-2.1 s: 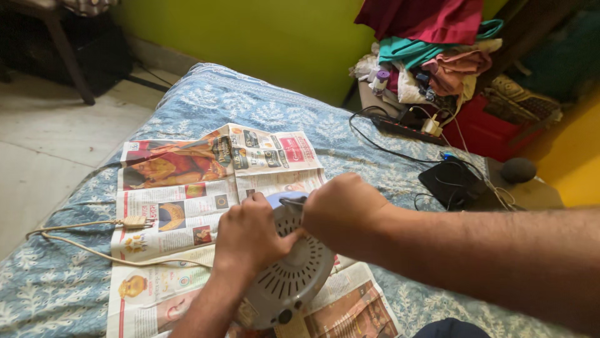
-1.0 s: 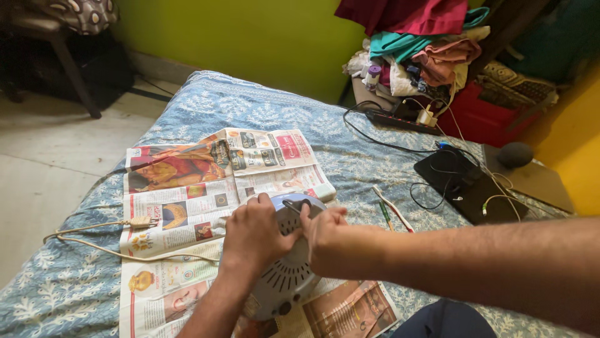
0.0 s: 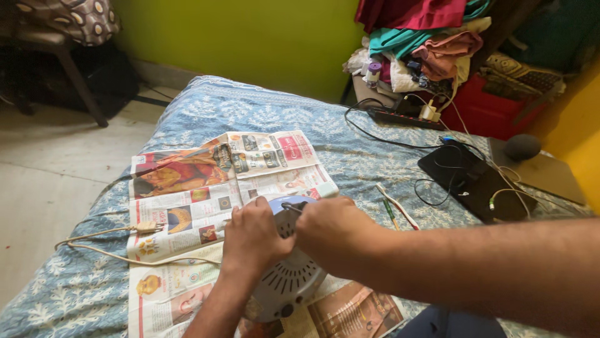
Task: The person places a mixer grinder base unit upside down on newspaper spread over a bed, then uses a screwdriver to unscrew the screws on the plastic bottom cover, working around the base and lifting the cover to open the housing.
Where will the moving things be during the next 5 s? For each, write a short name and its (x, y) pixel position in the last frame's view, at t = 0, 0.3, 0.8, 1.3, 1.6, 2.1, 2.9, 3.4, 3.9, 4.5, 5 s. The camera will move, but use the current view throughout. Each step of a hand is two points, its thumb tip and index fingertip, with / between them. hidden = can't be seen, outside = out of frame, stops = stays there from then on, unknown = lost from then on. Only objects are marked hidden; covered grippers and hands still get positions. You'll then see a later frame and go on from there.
white and blue mixer grinder base: (285, 259) (284, 260) (283, 260) (283, 257) (283, 255) (283, 254) (274, 243) (280, 251) stops
green-handled screwdriver: (294, 208) (295, 209) (299, 216) (302, 214) (299, 210) (300, 210) (280, 191) (286, 199) (296, 205) (298, 208) (295, 210)
left hand: (296, 235)/(263, 215) (304, 235)/(266, 216) (305, 235)/(263, 217) (311, 248)/(252, 162) (310, 246)/(247, 160) (310, 248)/(246, 160) (295, 221)/(223, 145) (303, 231)/(233, 156) (302, 235)/(233, 159) (302, 238)/(237, 162) (302, 238)/(238, 163)
right hand: (327, 237)/(332, 228) (317, 221)/(302, 202) (331, 232)/(319, 208) (318, 240)/(339, 228) (332, 223)/(333, 211) (323, 222)/(341, 218) (302, 205)/(317, 199) (310, 207)/(327, 200) (324, 216)/(327, 207) (333, 233)/(316, 204) (326, 230)/(316, 209)

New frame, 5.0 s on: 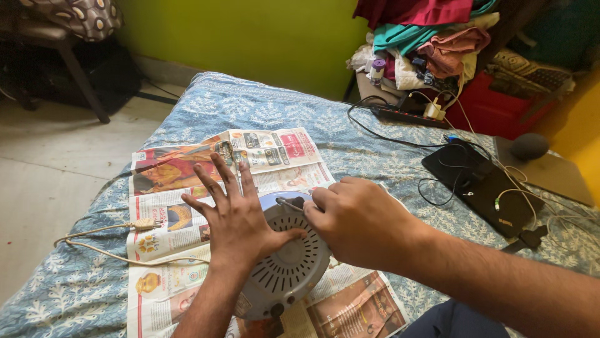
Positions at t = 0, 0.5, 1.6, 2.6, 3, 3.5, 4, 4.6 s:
right hand: (328, 229)/(318, 208) (302, 227)/(324, 233) (329, 222)/(334, 212) (331, 235)/(330, 224) (312, 230)/(340, 228) (320, 237)/(333, 231) (324, 239)/(334, 233) (317, 238)/(328, 223)

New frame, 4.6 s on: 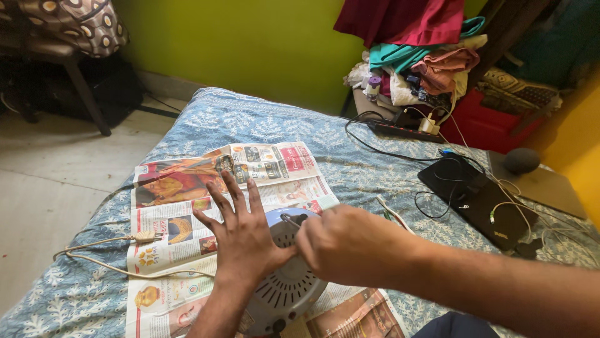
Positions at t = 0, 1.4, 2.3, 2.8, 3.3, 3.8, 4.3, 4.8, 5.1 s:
white and blue mixer grinder base: (282, 270) (283, 270) (283, 271) (285, 271) (284, 271) (284, 272) (289, 271) (286, 277) (272, 284)
green-handled screwdriver: (295, 223) (296, 223) (305, 226) (305, 225) (301, 226) (299, 225) (388, 205) (374, 244) (365, 268)
left hand: (305, 248)/(246, 176) (309, 249)/(244, 174) (313, 253)/(247, 176) (312, 253)/(247, 175) (312, 254)/(247, 176) (311, 254)/(248, 176) (306, 251)/(270, 228) (306, 261)/(281, 227) (246, 247)/(224, 246)
right hand: (316, 251)/(327, 236) (319, 245)/(328, 234) (338, 246)/(346, 242) (338, 245)/(344, 236) (337, 246)/(344, 237) (337, 248)/(342, 238) (385, 220)/(390, 216) (342, 257)/(331, 258) (330, 259)/(317, 267)

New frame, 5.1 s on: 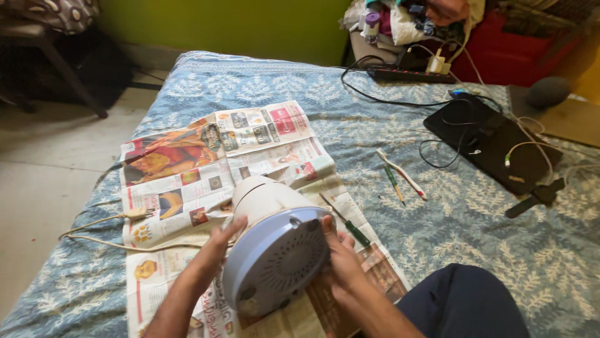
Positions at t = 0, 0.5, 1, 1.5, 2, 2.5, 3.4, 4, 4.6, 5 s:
white and blue mixer grinder base: (276, 246) (292, 241) (294, 238) (294, 230) (286, 239) (242, 208) (243, 229) (241, 229) (227, 228) (234, 226)
small metal screw: hidden hidden hidden hidden hidden hidden (310, 255) (336, 227) (360, 210) (376, 198)
left hand: (245, 213)/(227, 214) (274, 224)/(270, 232) (263, 205)/(279, 218) (279, 216)/(277, 209) (253, 229)/(278, 226) (251, 256)/(224, 195) (205, 217)/(238, 203) (208, 211)/(248, 200) (196, 213)/(244, 200) (198, 208)/(250, 195)
right hand: (330, 218)/(321, 226) (354, 216)/(315, 222) (358, 202)/(322, 213) (354, 204)/(333, 211) (337, 222)/(344, 204) (325, 218)/(302, 205) (316, 217)/(292, 213) (374, 196)/(320, 197) (386, 196)/(378, 189) (379, 178)/(379, 171)

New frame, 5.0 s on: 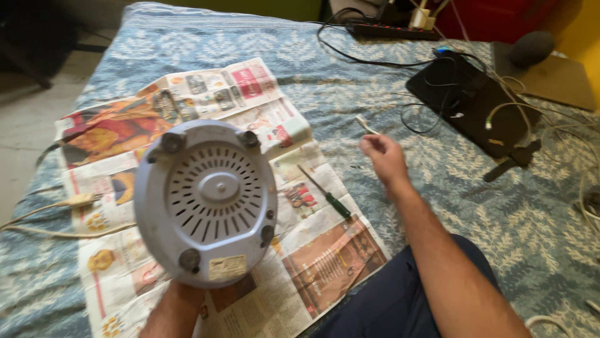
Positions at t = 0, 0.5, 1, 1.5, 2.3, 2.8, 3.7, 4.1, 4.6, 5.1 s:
white and blue mixer grinder base: (206, 203) (223, 191) (218, 192) (249, 196) (240, 201) (245, 202) (217, 190) (214, 172) (221, 169) (219, 172)
green-handled screwdriver: (327, 194) (327, 194) hidden hidden (336, 180) (389, 161) (294, 126) (291, 117) (338, 175) (379, 185)
left hand: (163, 186)/(222, 169) (110, 184)/(151, 201) (179, 203)/(182, 180) (216, 206)/(212, 199) (212, 203)/(190, 189) (215, 199)/(193, 189) (183, 210)/(177, 177) (177, 175)/(176, 168) (183, 170)/(181, 165) (178, 172)/(177, 171)
right hand: (360, 145)/(360, 138) (253, 169)/(254, 159) (268, 163)/(265, 154) (282, 157)/(278, 153) (344, 189)/(347, 188) (399, 161)/(393, 163) (287, 148)/(274, 150) (285, 130)/(279, 141) (356, 175)/(351, 189) (398, 185)/(394, 183)

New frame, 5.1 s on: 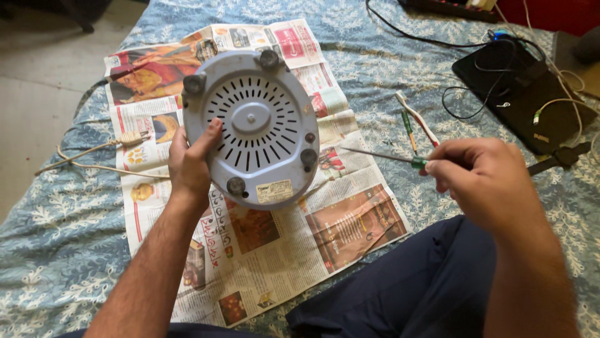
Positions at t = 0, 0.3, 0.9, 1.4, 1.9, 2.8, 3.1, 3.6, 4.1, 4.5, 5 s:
white and blue mixer grinder base: (251, 130) (250, 131) (250, 137) (252, 142) (251, 144) (250, 147) (249, 145) (257, 150) (249, 141) (247, 142) (249, 145)
green-handled screwdriver: (412, 161) (422, 171) (357, 201) (358, 197) (354, 196) (349, 203) (342, 198) (343, 207) (361, 192) (363, 187) (364, 187)
left hand: (214, 123)/(211, 123) (213, 125)/(212, 127) (214, 131)/(213, 130) (217, 137)/(213, 136) (215, 139)/(211, 135) (214, 143)/(210, 135) (221, 143)/(164, 100) (269, 167)/(270, 115) (279, 165)/(245, 93) (272, 164)/(237, 102) (280, 174)/(244, 104)
right hand: (432, 165)/(427, 163) (441, 182)/(438, 168) (362, 217)/(364, 195) (362, 212)/(369, 193) (359, 213)/(365, 189) (355, 218)/(360, 195) (346, 214)/(352, 195) (347, 221)/(353, 201) (366, 206)/(374, 184) (369, 200)/(377, 181) (369, 198)/(376, 178)

